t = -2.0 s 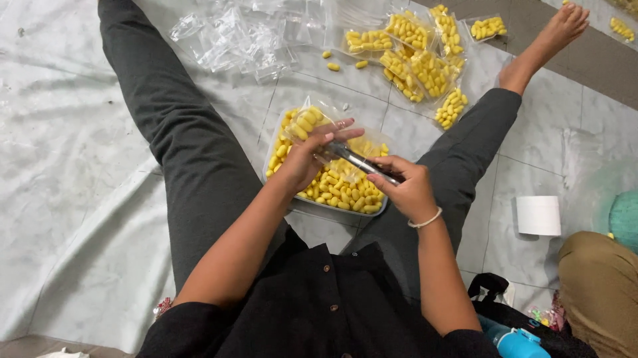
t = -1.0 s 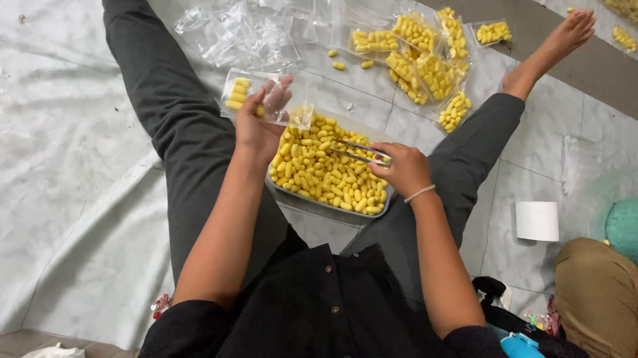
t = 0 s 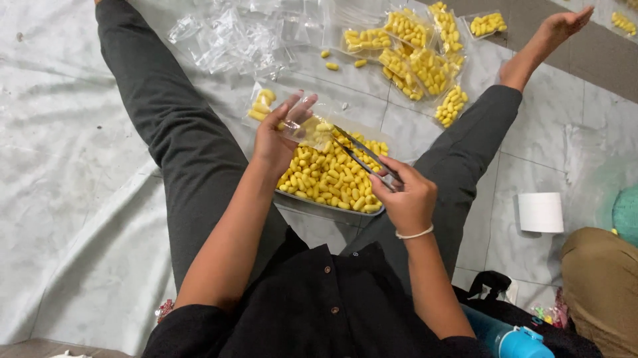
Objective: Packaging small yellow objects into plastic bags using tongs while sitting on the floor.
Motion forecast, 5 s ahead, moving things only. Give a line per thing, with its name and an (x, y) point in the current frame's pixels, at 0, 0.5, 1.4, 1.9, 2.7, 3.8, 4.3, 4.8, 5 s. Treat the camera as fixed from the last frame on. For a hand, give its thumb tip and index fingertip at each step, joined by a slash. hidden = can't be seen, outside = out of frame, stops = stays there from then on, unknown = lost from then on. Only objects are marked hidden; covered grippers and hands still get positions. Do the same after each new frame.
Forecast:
small clear plastic bag with yellow pieces: (291, 118) (294, 119) (299, 119) (304, 122) (319, 135) (309, 128) (317, 134) stops
left hand: (285, 106)/(298, 94) (290, 110)/(305, 98) (302, 117)/(314, 103) (305, 118)/(320, 106) (321, 124)/(338, 116) (309, 120)/(323, 105) (324, 129)/(338, 112) (327, 133)/(344, 116) (324, 130)/(343, 114)

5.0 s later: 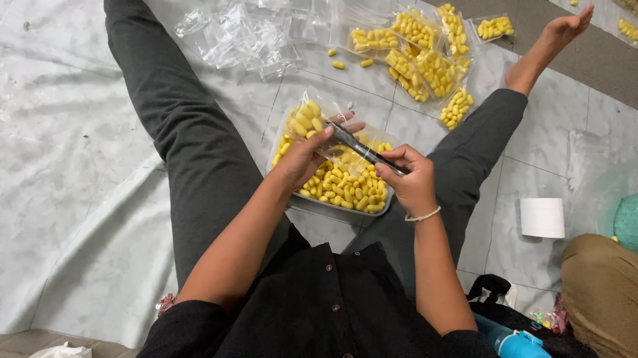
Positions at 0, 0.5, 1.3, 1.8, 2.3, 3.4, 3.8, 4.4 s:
metal tongs with black tips: (365, 150) (401, 153) (373, 161) (383, 154) (364, 149) (404, 165) (417, 168) (388, 175)
small clear plastic bag with yellow pieces: (325, 134) (302, 118) (295, 112) (303, 116) (317, 126) (322, 132) (331, 137) (329, 136)
left hand: (332, 127)/(351, 112) (293, 105)/(308, 89) (287, 101)/(301, 93) (296, 106)/(313, 91) (315, 112)/(330, 98) (321, 117)/(340, 113) (325, 123)/(347, 118) (330, 125)/(348, 114)
right hand: (374, 164)/(383, 153) (411, 167)/(419, 154) (381, 175)/(384, 160) (390, 169)/(395, 155) (382, 159)/(377, 154) (415, 179)/(419, 161) (431, 178)/(434, 159) (401, 194)/(404, 175)

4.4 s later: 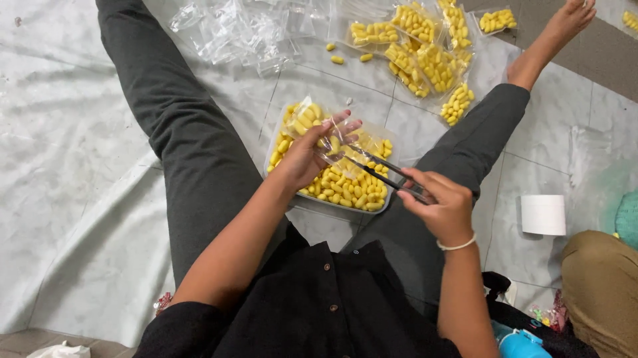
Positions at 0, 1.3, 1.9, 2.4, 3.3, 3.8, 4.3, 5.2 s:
metal tongs with black tips: (387, 174) (376, 159) (377, 155) (379, 150) (368, 139) (358, 142) (357, 146) (385, 189)
small clear plastic bag with yellow pieces: (327, 134) (322, 130) (319, 129) (324, 132) (319, 125) (318, 120) (319, 126) (291, 113)
left hand: (327, 123)/(346, 111) (328, 120)/(345, 105) (321, 115)/(337, 102) (326, 120)/(343, 105) (324, 114)/(338, 99) (325, 114)/(339, 104) (323, 119)/(335, 98) (283, 95)/(296, 83)
right hand: (399, 192)/(403, 173) (384, 178)/(389, 161) (381, 173)/(390, 156) (387, 163)/(392, 145) (391, 154)/(384, 146) (376, 156)/(365, 147) (377, 156)/(366, 154) (395, 200)/(390, 181)

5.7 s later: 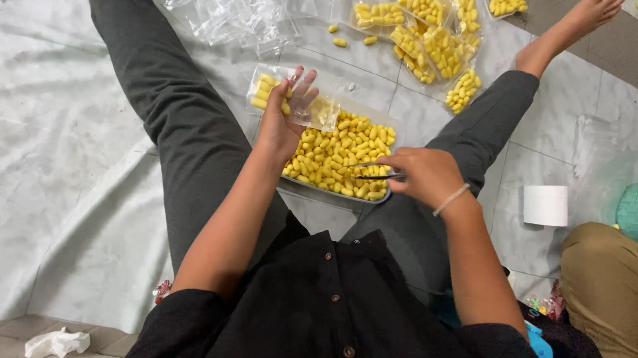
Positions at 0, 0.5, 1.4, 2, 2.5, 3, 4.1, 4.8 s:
metal tongs with black tips: (379, 171) (384, 169) (395, 150) (356, 136) (366, 138) (381, 148) (361, 133) (362, 136)
small clear plastic bag with yellow pieces: (293, 99) (294, 100) (306, 107) (310, 112) (311, 111) (322, 125) (312, 111) (312, 111)
small yellow oval piece: hidden (346, 170) (347, 117) (320, 97) hidden hidden hidden hidden
left hand: (283, 81)/(299, 66) (284, 82)/(301, 69) (301, 90)/(319, 77) (310, 96)/(329, 82) (309, 96)/(325, 80) (327, 107)/(346, 96) (321, 98)/(331, 90) (313, 97)/(327, 84)
right hand: (389, 183)/(380, 165) (398, 179)/(388, 158) (401, 169)/(409, 152) (362, 158)/(370, 136) (373, 160)/(379, 139) (397, 163)/(396, 140) (369, 153)/(375, 133) (371, 155)/(375, 136)

